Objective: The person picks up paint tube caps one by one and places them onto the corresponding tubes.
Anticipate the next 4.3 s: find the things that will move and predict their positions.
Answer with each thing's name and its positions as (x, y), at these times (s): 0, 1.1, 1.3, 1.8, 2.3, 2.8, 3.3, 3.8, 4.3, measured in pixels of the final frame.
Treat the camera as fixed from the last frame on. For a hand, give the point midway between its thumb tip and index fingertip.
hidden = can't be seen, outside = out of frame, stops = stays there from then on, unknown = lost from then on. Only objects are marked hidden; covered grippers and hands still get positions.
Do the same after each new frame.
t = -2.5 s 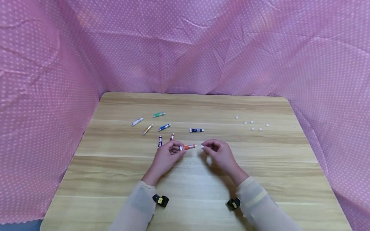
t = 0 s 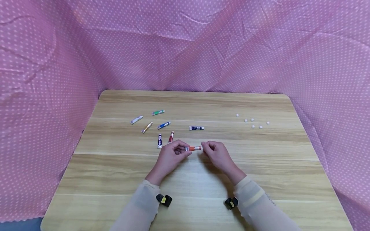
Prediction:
orange paint tube: (193, 148) (193, 147) (193, 147) (195, 149) (195, 150) (196, 150) (196, 148) (200, 142) (198, 142)
small white cap: (202, 148) (201, 146) (201, 146) (203, 149) (205, 149) (204, 149) (204, 147) (207, 141) (205, 142)
left hand: (188, 149) (187, 148) (187, 148) (189, 151) (190, 152) (192, 152) (193, 150) (196, 144) (193, 144)
right hand: (200, 148) (201, 146) (200, 146) (202, 148) (202, 149) (202, 149) (203, 147) (205, 141) (220, 134)

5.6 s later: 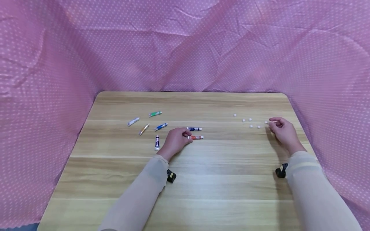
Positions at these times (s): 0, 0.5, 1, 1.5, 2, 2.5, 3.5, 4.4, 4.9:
purple paint tube: (157, 142) (157, 142) (157, 142) (157, 142) (157, 140) (156, 138) (155, 140) (154, 135) (156, 136)
small white cap: (267, 122) (265, 119) (263, 119) (261, 124) (263, 123) (262, 123) (267, 119) (274, 117) (275, 115)
left hand: (190, 139) (188, 134) (184, 128) (178, 130) (165, 132) (152, 132) (148, 133) stops
right hand: (266, 121) (263, 117) (259, 117) (258, 123) (260, 122) (259, 122) (263, 118) (270, 115) (271, 113)

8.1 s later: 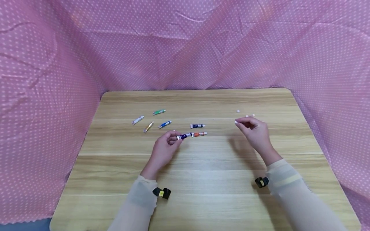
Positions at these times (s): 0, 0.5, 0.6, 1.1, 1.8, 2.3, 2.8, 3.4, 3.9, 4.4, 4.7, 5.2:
purple paint tube: (184, 136) (189, 136) (189, 136) (193, 137) (197, 140) stops
small white cap: (236, 122) (227, 125) (225, 126) (216, 130) (206, 139) (205, 139) (207, 141) (206, 138) (206, 139) (207, 140) (208, 141) (207, 139)
left hand: (179, 137) (183, 138) (184, 138) (187, 139) (191, 141) stops
right hand: (234, 122) (224, 126) (223, 126) (214, 131) (204, 139) stops

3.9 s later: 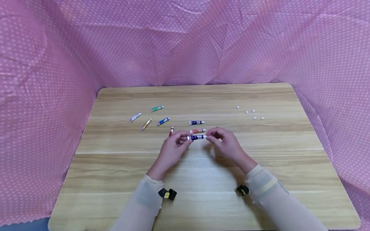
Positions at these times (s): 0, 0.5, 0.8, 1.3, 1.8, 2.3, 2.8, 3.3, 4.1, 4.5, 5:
right hand: (204, 137) (204, 137) (206, 139) (204, 137) (205, 139) (204, 140) (214, 133) (245, 114) (269, 108) (265, 113) (261, 116)

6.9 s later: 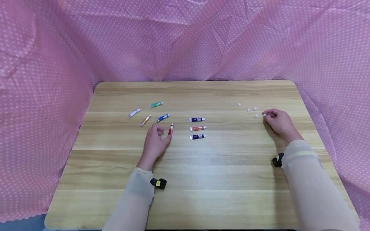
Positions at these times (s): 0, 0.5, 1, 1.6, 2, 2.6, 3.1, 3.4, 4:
red paint tube: (171, 130) (172, 132) (173, 133) (169, 131) (169, 131) (171, 133) (174, 135) (176, 134) (181, 132)
small white cap: (264, 115) (264, 115) (266, 115) (268, 114) (274, 111) (275, 110) (267, 112) (258, 115) (245, 117)
left hand: (165, 132) (168, 135) (168, 135) (164, 134) (164, 134) (165, 135) (168, 136) (170, 136) (175, 133)
right hand: (261, 115) (261, 116) (262, 114) (263, 114) (270, 110) (268, 110) (262, 110) (255, 113) (241, 117)

